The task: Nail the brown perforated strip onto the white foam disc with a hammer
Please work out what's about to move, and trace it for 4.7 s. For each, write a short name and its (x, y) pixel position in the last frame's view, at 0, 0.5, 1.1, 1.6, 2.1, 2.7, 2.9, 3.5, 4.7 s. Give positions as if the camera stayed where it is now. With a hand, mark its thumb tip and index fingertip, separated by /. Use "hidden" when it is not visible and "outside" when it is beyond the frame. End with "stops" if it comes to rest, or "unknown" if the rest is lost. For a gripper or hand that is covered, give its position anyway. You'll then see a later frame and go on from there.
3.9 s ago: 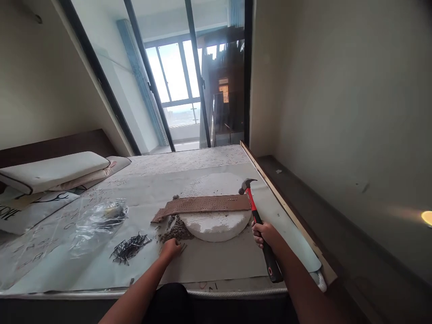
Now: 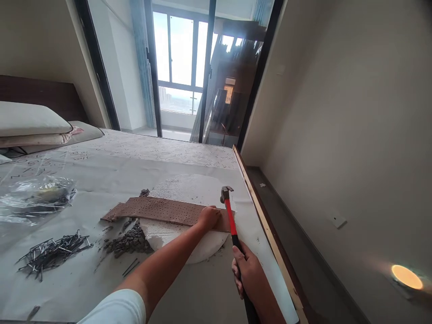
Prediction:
red and black claw hammer: (237, 243) (239, 239) (232, 253) (237, 267) (236, 263) (248, 246) (249, 240) (248, 236) (245, 238)
steel nail: hidden hidden hidden hidden hidden (191, 222) (215, 207) (223, 203) (224, 207)
left hand: (220, 210)/(218, 219) (212, 203)/(216, 205) (198, 219)/(199, 225) (141, 284)/(138, 285) unknown
right hand: (230, 242)/(226, 242) (233, 241)/(229, 241) (229, 250)/(225, 255) (229, 283)/(227, 263) (227, 270)/(224, 252) (242, 255)/(236, 238) (243, 247)/(237, 231) (243, 242)/(237, 227) (241, 246)/(234, 232)

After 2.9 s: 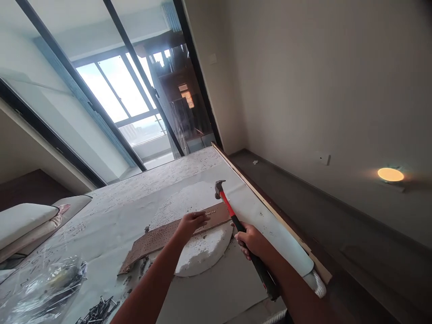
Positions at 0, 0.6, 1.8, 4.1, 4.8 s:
red and black claw hammer: (240, 227) (240, 224) (238, 226) (234, 235) (234, 242)
steel nail: (204, 213) (215, 205) (218, 207) (218, 209) hidden
left hand: (206, 214)/(206, 213) (214, 201)/(217, 207) (216, 205)/(217, 213) (218, 212)/(219, 214) (189, 261)/(196, 251)
right hand: (235, 237)/(229, 225) (235, 232)/(229, 221) (235, 236)/(229, 226) (231, 248)/(226, 238) (230, 254)/(226, 239)

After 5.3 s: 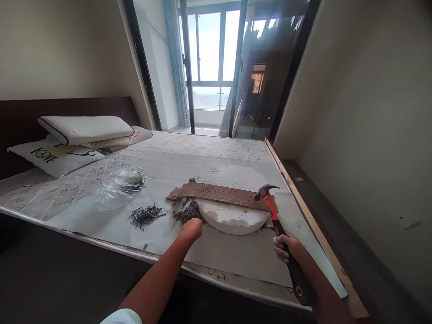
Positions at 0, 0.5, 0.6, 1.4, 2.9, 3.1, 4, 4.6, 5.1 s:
red and black claw hammer: (281, 234) (279, 225) (284, 225) (297, 211) (293, 210) (289, 212) (284, 215) stops
steel nail: hidden hidden (203, 220) (260, 180) hidden (266, 187) (264, 189) (263, 189) hidden
right hand: (276, 238)/(264, 227) (275, 231)/(262, 217) (280, 228)/(266, 215) (297, 211)/(287, 201) (293, 213)/(283, 202) (288, 215)/(279, 204) (282, 221)/(276, 214) stops

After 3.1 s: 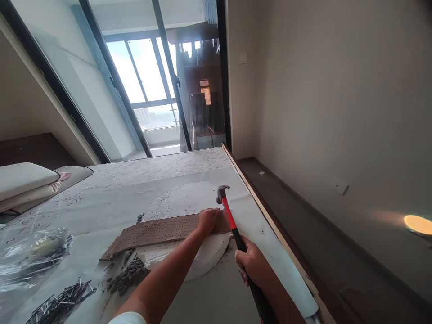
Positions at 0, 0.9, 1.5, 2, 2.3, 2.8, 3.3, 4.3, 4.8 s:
red and black claw hammer: (240, 243) (234, 251) (232, 253) (235, 251) (236, 250) (234, 253) (215, 280) (200, 313) (200, 313)
right hand: (235, 255)/(229, 235) (230, 267)/(226, 252) (228, 269)/(225, 252) (227, 267)/(225, 250) (229, 265)/(227, 250) (227, 269)/(224, 255) (226, 313)/(216, 283) (212, 285)/(216, 283) (203, 224)/(204, 226)

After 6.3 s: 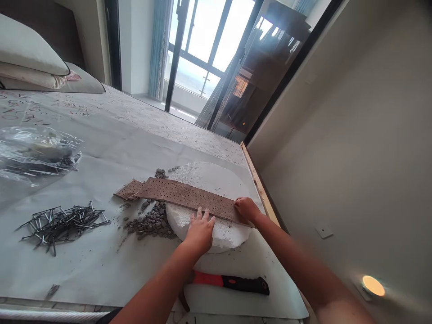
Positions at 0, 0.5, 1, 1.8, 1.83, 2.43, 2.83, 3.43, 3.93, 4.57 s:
left hand: (208, 237)/(214, 219) (208, 237)/(215, 219) (209, 236)/(214, 218) (208, 235)/(213, 217) (208, 235)/(213, 217) (215, 217)/(220, 209) (221, 224)/(226, 219) (219, 222)/(223, 219) (218, 218)/(220, 216) (221, 219)/(220, 212)
right hand: (238, 206)/(236, 208) (241, 208)/(237, 211) (239, 209)/(236, 211) (234, 203)/(234, 203) (234, 203)/(234, 203) (229, 205)/(227, 208) (237, 206)/(235, 206) (240, 207)/(235, 207) (235, 201)/(235, 199) (216, 216)/(213, 215)

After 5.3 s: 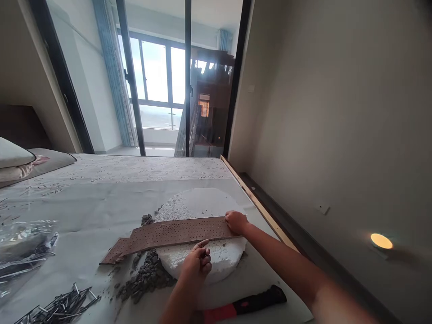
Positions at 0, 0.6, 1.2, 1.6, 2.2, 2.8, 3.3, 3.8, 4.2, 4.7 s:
small bunch of steel nails: (203, 255) (203, 254) (204, 248) (206, 246) (206, 251) (208, 254) (207, 254) (207, 253) (207, 258) (211, 258)
left hand: (208, 250)/(206, 241) (207, 248)/(206, 240) (209, 244)/(208, 234) (210, 241)/(210, 234) (205, 245)/(206, 243) (210, 249)/(209, 248) (208, 249)/(206, 248) (208, 248)/(205, 247) (211, 253)/(207, 246) (214, 256)/(208, 246)
right hand: (231, 221)/(229, 223) (230, 224)/(227, 223) (227, 218)/(227, 213) (231, 218)/(230, 214) (220, 215)/(218, 217) (232, 219)/(232, 222) (232, 223)/(231, 222) (230, 221)/(230, 220) (230, 218)/(230, 217) (214, 235)/(211, 237)

